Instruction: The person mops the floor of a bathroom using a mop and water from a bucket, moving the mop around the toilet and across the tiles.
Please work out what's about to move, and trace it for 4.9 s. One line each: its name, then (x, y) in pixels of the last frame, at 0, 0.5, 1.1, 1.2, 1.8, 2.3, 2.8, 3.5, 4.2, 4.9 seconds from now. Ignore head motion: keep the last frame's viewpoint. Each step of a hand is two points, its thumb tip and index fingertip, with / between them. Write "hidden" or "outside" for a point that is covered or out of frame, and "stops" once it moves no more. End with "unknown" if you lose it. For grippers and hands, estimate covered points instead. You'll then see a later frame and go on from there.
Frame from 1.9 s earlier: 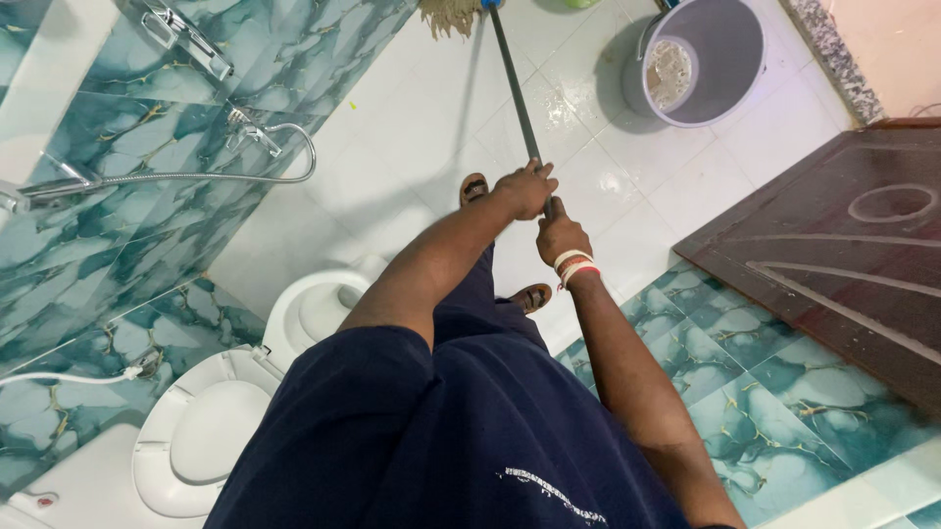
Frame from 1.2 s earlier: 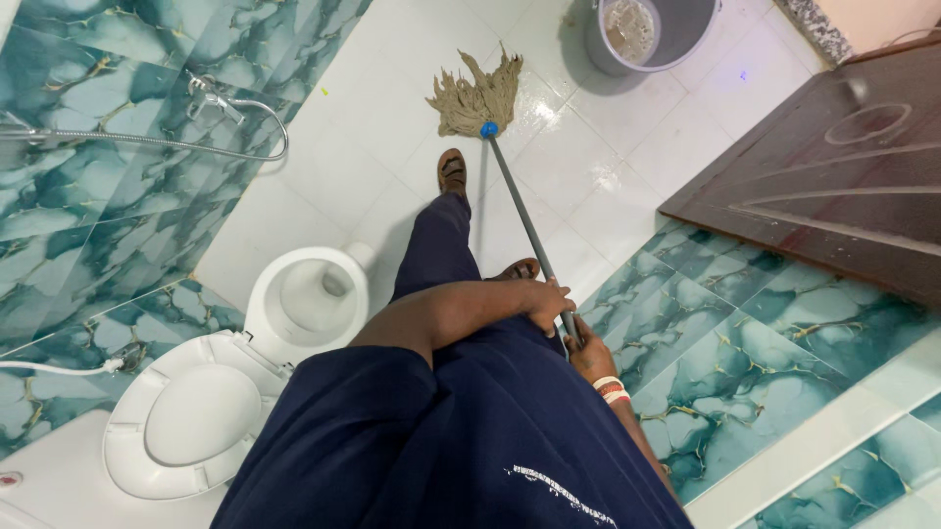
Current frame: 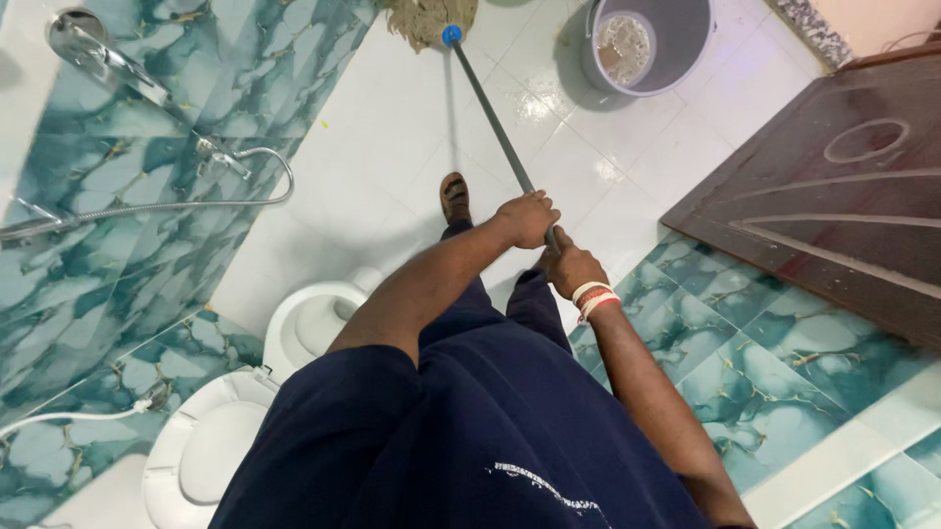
string mop with grey handle: (487, 107) (558, 225) (470, 150) (440, 144) (379, 157) (484, 129) (396, 174) (293, 260) (357, 249) (425, 251)
left hand: (548, 236)/(552, 218) (656, 313)/(654, 296) (612, 176)/(596, 161) (577, 163)/(561, 148) (505, 169)/(493, 158) (648, 105)/(626, 97) (533, 118)/(519, 117) (390, 225)/(384, 229) (484, 214)/(484, 216) (538, 222)/(526, 239)
right hand: (551, 255)/(556, 225) (668, 325)/(663, 294) (620, 173)/(606, 157) (584, 156)/(566, 145) (526, 162)/(498, 146) (662, 97)/(631, 87) (541, 111)/(508, 117) (379, 240)/(377, 231) (438, 242)/(431, 212) (520, 233)/(515, 216)

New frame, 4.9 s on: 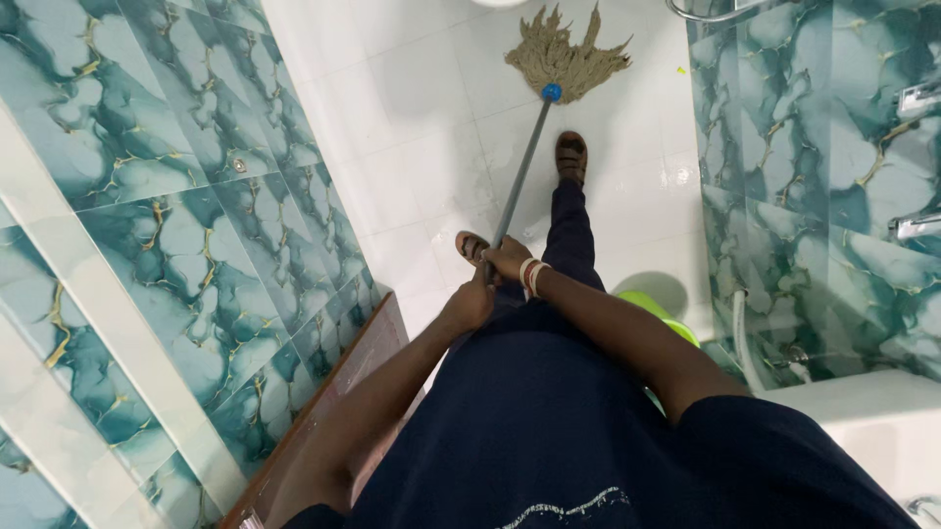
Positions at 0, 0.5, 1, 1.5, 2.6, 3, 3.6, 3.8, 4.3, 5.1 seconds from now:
string mop with grey handle: (528, 154) outside outside (528, 160) outside (530, 128) (440, 219) (425, 174) (398, 59) (409, 266)
left hand: (492, 288)/(481, 260) (574, 146)/(557, 123) (571, 139)/(553, 116) (488, 306)/(477, 277) (584, 107)/(562, 82) (500, 273)/(485, 247) (428, 368)/(418, 349) (423, 323)/(418, 309) (436, 153)/(414, 143) (430, 389)/(420, 368)
right hand: (485, 252)/(499, 250) (564, 105)/(572, 103) (559, 102)/(581, 76) (483, 271)/(508, 242) (572, 70)/(587, 62) (492, 239)/(525, 204) (426, 339)/(451, 301) (421, 291)/(442, 250) (416, 126)/(429, 100) (434, 350)/(443, 311)

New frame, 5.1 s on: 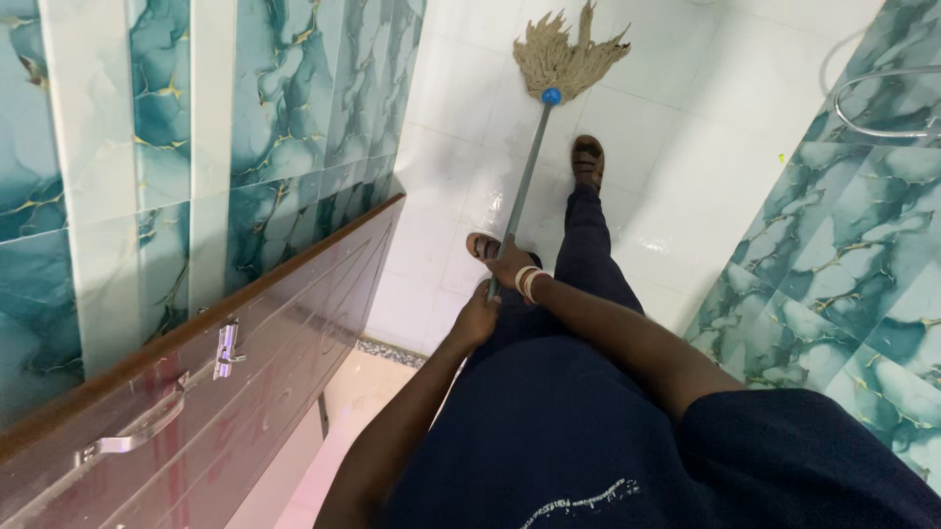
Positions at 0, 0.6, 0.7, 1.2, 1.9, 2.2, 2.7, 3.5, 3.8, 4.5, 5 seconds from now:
string mop with grey handle: (531, 162) (574, 1) outside outside (543, 104) (568, 55) outside outside outside outside (564, 64)
left hand: (499, 293)/(488, 269) (545, 156)/(535, 142) (565, 97)/(554, 91) (581, 57)/(584, 77) (540, 245)/(571, 232) (566, 216)/(578, 200) outside (631, 119)/(633, 104) outside (569, 21)/(582, 7) (588, 221)/(598, 209)
right hand: (488, 261)/(513, 230) (535, 133)/(552, 109) (551, 80)/(565, 61) (593, 56)/(611, 32) (526, 252)/(532, 231) (562, 209)/(565, 192) outside (632, 117)/(636, 91) outside (571, 26)/outside (592, 224)/(599, 205)

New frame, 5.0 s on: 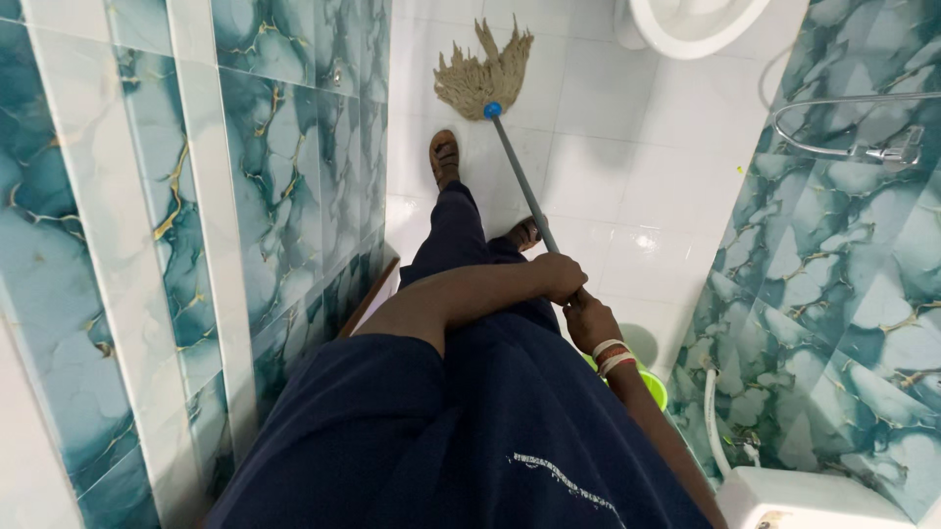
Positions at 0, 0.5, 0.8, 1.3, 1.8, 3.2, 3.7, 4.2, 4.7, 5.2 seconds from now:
string mop with grey handle: (518, 170) (473, 81) outside (451, 7) (517, 194) (533, 67) (522, 223) (534, 101) outside (527, 202)
left hand: (564, 299)/(570, 285) (521, 207)/(527, 196) (461, 92)/(471, 79) (496, 154)/(513, 123) (528, 328)/(559, 309) (527, 206)/(546, 192) (518, 359)/(524, 348) (521, 252)/(527, 245) (545, 104)/(561, 94) (528, 322)/(537, 307)
right hand: (567, 305)/(571, 285) (520, 210)/(525, 198) (459, 92)/(465, 73) (490, 150)/(504, 125) (536, 337)/(553, 317) (527, 208)/(544, 198) (517, 364)/(526, 352) (518, 252)/(529, 248) (548, 104)/(550, 106) (524, 335)/(534, 318)

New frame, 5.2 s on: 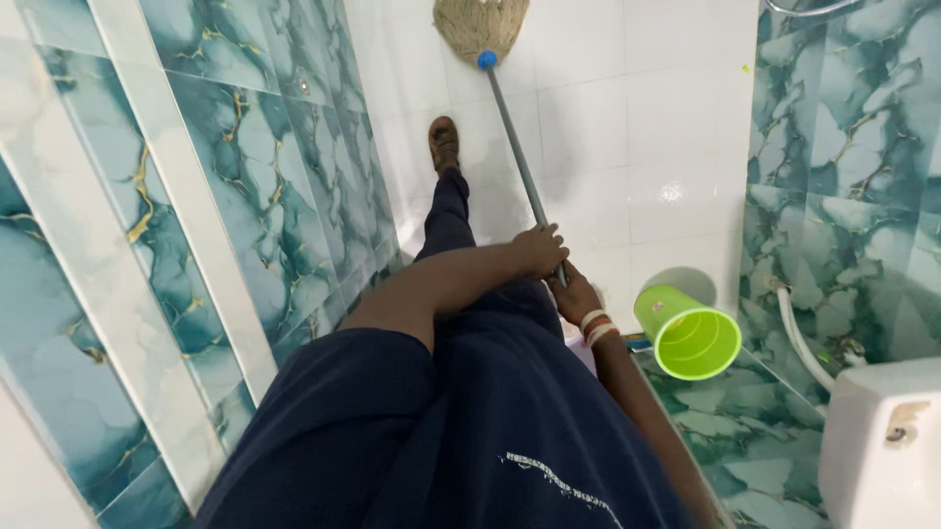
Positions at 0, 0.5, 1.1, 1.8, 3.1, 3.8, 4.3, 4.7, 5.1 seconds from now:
string mop with grey handle: (513, 137) (516, 185) (417, 13) (474, 155) (386, 96) (484, 290) (449, 237) (391, 139) (431, 181)
left hand: (552, 264)/(557, 247) (562, 331)/(566, 312) (466, 124)/(473, 115) (541, 275)/(546, 259) (448, 186)/(455, 175) (555, 394)/(556, 378) (521, 343)/(524, 330) (452, 217)/(458, 200) (494, 277)/(501, 253)
right hand: (549, 274)/(556, 256) (563, 334)/(568, 305) (464, 136)/(475, 116) (543, 288)/(547, 263) (445, 198)/(453, 187) (559, 407)/(561, 376) (518, 359)/(521, 335) (446, 227)/(453, 207) (492, 283)/(498, 257)

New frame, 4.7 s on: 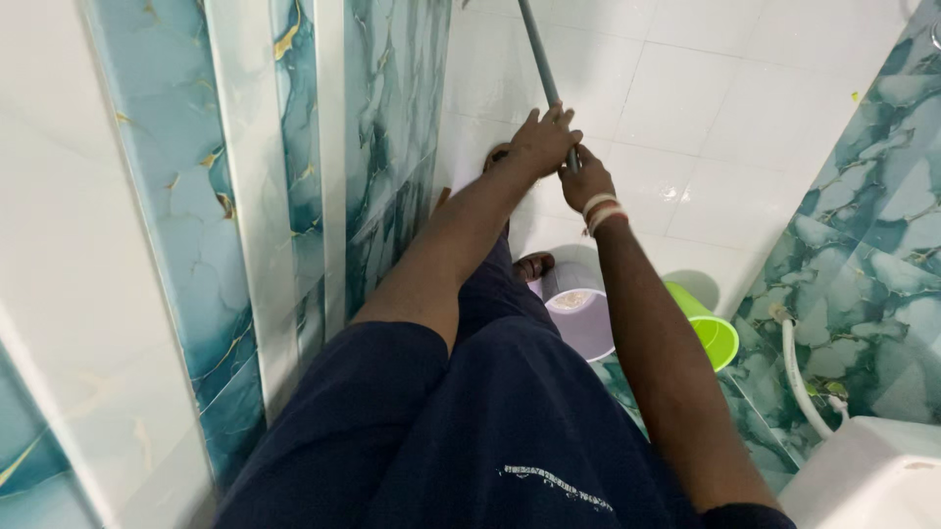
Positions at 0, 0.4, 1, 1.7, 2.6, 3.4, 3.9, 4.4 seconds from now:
string mop with grey handle: (535, 44) (561, 110) (590, 260) (629, 65) (621, 287) (711, 129) (744, 107) (649, 288)
left hand: (561, 159)/(573, 142) (582, 239)/(597, 216) (587, 401)/(609, 382) (609, 185)/(627, 172) (576, 400)/(615, 396) (633, 248)/(669, 234) (648, 249)/(705, 224) (562, 379)/(595, 383)
right hand: (562, 169)/(573, 150) (585, 246)/(597, 220) (594, 406)/(605, 386) (617, 191)/(630, 179) (600, 417)/(613, 402) (651, 259)/(666, 244) (685, 252)/(699, 236) (587, 408)/(598, 397)

